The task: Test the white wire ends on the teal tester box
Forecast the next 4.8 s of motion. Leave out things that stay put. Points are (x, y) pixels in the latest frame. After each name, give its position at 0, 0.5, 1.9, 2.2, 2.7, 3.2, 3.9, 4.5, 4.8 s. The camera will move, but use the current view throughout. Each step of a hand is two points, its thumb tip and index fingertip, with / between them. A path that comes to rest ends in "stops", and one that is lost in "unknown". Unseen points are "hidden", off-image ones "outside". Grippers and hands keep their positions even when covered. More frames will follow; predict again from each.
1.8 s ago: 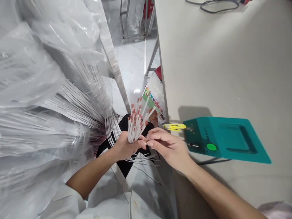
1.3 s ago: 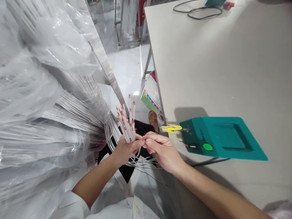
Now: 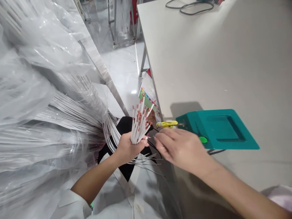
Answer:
bundle of white wires with stripped ends: (139, 129) (143, 118) (138, 124) (143, 132) (129, 126) (137, 128) (124, 124) (129, 128) (127, 127)
left hand: (146, 141)/(147, 140) (154, 128)/(153, 121) (147, 138)/(148, 141) (145, 147)/(145, 150) (141, 140)/(137, 138) (147, 147)/(143, 145) (137, 132)/(135, 132) (143, 137)/(139, 141) (141, 137)/(140, 142)
right hand: (158, 138)/(158, 139) (177, 123)/(174, 123) (154, 138)/(148, 132) (150, 141)/(149, 145) (158, 163)/(147, 158) (139, 139)/(137, 140) (141, 137)/(141, 139) stops

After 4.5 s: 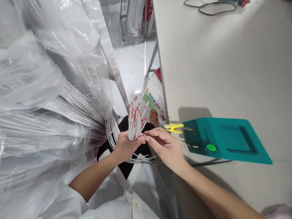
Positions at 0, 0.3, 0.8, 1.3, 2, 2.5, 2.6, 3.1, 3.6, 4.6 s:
bundle of white wires with stripped ends: (135, 127) (133, 126) (129, 125) (131, 129) (130, 126) (131, 127) (133, 128) (129, 126) (138, 127) (156, 118)
left hand: (149, 138)/(145, 141) (147, 137)/(145, 142) (143, 137)/(142, 142) (142, 146)/(142, 148) (144, 140)/(143, 141) (145, 139)/(144, 141) (147, 140)/(145, 143) (143, 137)/(143, 139) (149, 140)/(149, 137) (168, 132)/(164, 122)
right hand: (147, 137)/(146, 136) (148, 135)/(146, 138) (152, 134)/(147, 128) (145, 146)/(144, 147) (146, 136)/(142, 138) (150, 138)/(146, 136) (150, 139)/(147, 137) (154, 138)/(149, 135) (168, 141)/(167, 140) (183, 125)/(184, 128)

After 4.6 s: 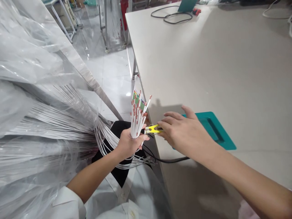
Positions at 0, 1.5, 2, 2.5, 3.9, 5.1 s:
bundle of white wires with stripped ends: (137, 123) (128, 148) (112, 133) (120, 130) (109, 127) (123, 131)
left hand: (148, 136)/(145, 125) (135, 162)/(129, 165) (129, 141)/(127, 138) (133, 143)/(128, 142) (123, 136)/(124, 139) (130, 143)/(128, 148)
right hand: (159, 127)/(162, 130) (134, 160)/(140, 161) (129, 165)/(126, 149) (118, 158)/(113, 152) (125, 142)/(124, 140) (131, 140)/(129, 143)

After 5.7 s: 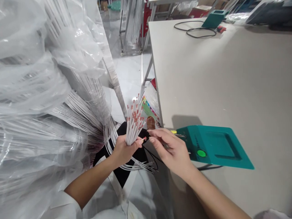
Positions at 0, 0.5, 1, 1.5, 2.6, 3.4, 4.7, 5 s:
bundle of white wires with stripped ends: (133, 130) (129, 131) (131, 132) (137, 135) (138, 135) (142, 138) (144, 129) (147, 124)
yellow tester clip: (173, 132) (173, 132) (173, 132) (173, 132) (173, 132) (173, 132) (168, 134) (166, 134)
left hand: (143, 140)/(141, 147) (143, 145)/(141, 150) (143, 142)/(144, 147) (142, 145)/(144, 149) (147, 146)/(147, 150) (144, 150)/(145, 151) (153, 143)/(151, 135) (158, 138)/(156, 130)
right hand: (152, 138)/(148, 134) (144, 144)/(143, 146) (148, 139)/(144, 140) (152, 151)/(147, 151) (154, 149)/(151, 142) (152, 149)/(148, 150) (176, 139)/(175, 130) (180, 134)/(173, 131)

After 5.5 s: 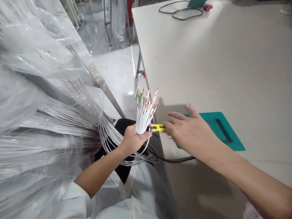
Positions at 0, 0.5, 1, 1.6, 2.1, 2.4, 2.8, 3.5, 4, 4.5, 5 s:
bundle of white wires with stripped ends: (143, 120) (144, 120) (135, 121) (119, 130) (124, 134) (126, 136) (126, 134) (129, 134) (129, 132) (123, 134) (128, 136)
left hand: (151, 133)/(150, 125) (152, 132)/(150, 125) (146, 134)/(144, 125) (134, 145)/(135, 143) (135, 154)/(135, 156) (135, 155)/(135, 154) (137, 148)/(137, 151) (137, 145)/(138, 145) (136, 143)/(137, 145) (137, 144)/(136, 150) (138, 149)/(135, 156)
right hand: (170, 124)/(170, 133) (162, 129)/(158, 120) (158, 134)/(157, 119) (141, 145)/(136, 139) (137, 149)/(136, 149) (141, 149)/(138, 147) (140, 142)/(141, 147) (133, 150)/(131, 155) (138, 145)/(136, 143) (137, 142)/(135, 145) (137, 150)/(136, 152)

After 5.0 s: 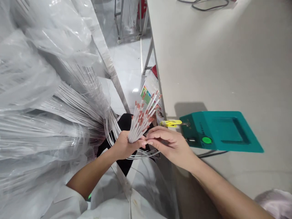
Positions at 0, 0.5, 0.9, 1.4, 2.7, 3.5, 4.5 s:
bundle of white wires with stripped ends: (138, 128) (130, 124) (136, 127) (132, 125) (150, 113) (145, 115) (135, 126)
yellow tester clip: (172, 123) (172, 123) (172, 123) (172, 123) (166, 122) stops
left hand: (150, 141)/(145, 148) (145, 135)/(144, 140) (147, 139)/(147, 141) (145, 135)/(145, 138) (162, 126)/(159, 117) (156, 127)/(152, 118) (142, 139)/(144, 136)
right hand: (148, 141)/(147, 143) (147, 134)/(144, 135) (151, 137)/(147, 136) (152, 134)/(148, 133) (183, 120)/(179, 127) (165, 129)/(166, 111) (165, 140)/(162, 128)

